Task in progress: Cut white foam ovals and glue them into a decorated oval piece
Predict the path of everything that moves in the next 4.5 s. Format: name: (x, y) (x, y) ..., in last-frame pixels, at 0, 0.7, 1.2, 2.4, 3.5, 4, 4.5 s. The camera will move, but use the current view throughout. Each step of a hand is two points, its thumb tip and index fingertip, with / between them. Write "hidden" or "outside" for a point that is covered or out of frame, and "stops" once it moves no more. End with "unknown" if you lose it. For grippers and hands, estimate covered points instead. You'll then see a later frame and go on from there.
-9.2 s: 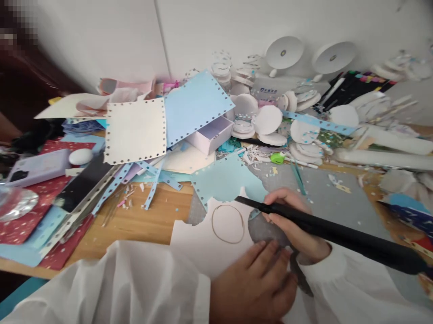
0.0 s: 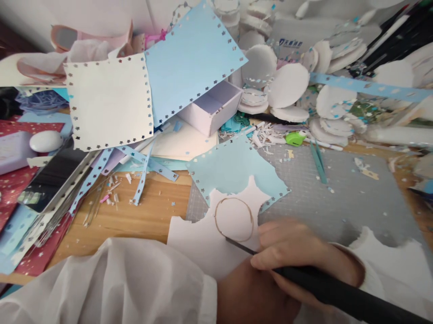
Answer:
black craft knife: (328, 289) (375, 259) outside (366, 211) (333, 204) (322, 196) hidden
white foam sheet with drawn oval: hidden (237, 281) (250, 275) (227, 275) (225, 271) stops
right hand: (273, 277)/(257, 279) (292, 260)/(276, 262) (325, 230)/(310, 244) (295, 209)/(292, 206) (262, 216)/(265, 215) (257, 214)/(262, 215) unknown

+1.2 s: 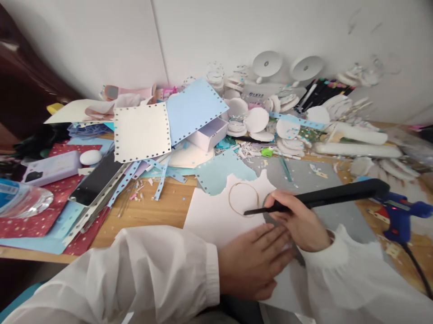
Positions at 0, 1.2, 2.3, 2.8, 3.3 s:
black craft knife: (319, 198) (290, 179) (283, 182) (277, 179) hidden
white foam sheet with drawn oval: (244, 245) (227, 248) (226, 252) stops
left hand: (281, 282)/(297, 249) (285, 296)/(292, 263) (283, 268)/(289, 260) (283, 268)/(288, 259) (288, 273)/(290, 260)
right hand: (275, 193)/(273, 206) (259, 183)/(260, 184) (247, 199)/(249, 198) (243, 197)/(246, 197) unknown

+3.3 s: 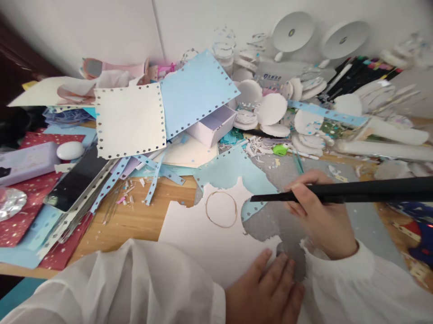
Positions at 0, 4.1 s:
left hand: (301, 303)/(303, 284) (289, 321)/(296, 266)

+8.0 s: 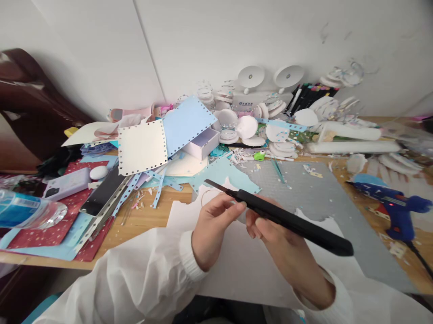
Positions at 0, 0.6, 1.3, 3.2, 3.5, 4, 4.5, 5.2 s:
black craft knife: (281, 217) (248, 227) (252, 232) (260, 180) (264, 183) (268, 182) (284, 181) (281, 197)
white foam sheet with drawn oval: (233, 254) (233, 254) (233, 254) (225, 247) (225, 247) (224, 248) (226, 249) (231, 254)
light teal paper with punched border: (225, 176) (225, 176) (225, 176) (225, 176) (225, 176) (225, 176) (225, 176) (244, 171)
left hand: (247, 203)/(244, 210) (243, 231)/(228, 232) (240, 226)/(228, 228) (267, 269)/(250, 224) (271, 275)/(250, 223) (270, 281)/(251, 219) (268, 279)/(251, 222) (248, 256)/(240, 218)
right hand: (253, 217)/(247, 204) (251, 241)/(249, 253) (259, 248)/(259, 261) (231, 181)/(240, 189) (228, 186)/(237, 190) (232, 182)/(244, 192) (249, 175)/(258, 186) (264, 185)/(261, 170)

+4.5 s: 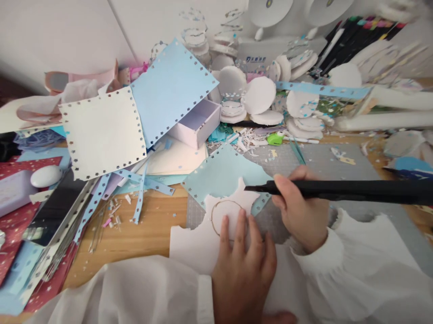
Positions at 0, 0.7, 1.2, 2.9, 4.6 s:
black craft knife: (342, 190) (318, 205) (322, 222) (328, 238) (333, 249)
white foam sheet with drawn oval: (240, 279) (249, 291) (252, 286) (245, 268) (247, 270)
light teal paper with punched border: (227, 176) (259, 164) (267, 161) stops
left hand: (304, 323)/(270, 236) (275, 294)/(257, 233) (240, 237)/(243, 222) (230, 226)/(239, 221) (237, 237)/(243, 209)
right hand: (272, 175)/(286, 192) (291, 187)/(286, 163) (260, 200)/(258, 193) (265, 210)/(261, 207) (276, 225)/(274, 228)

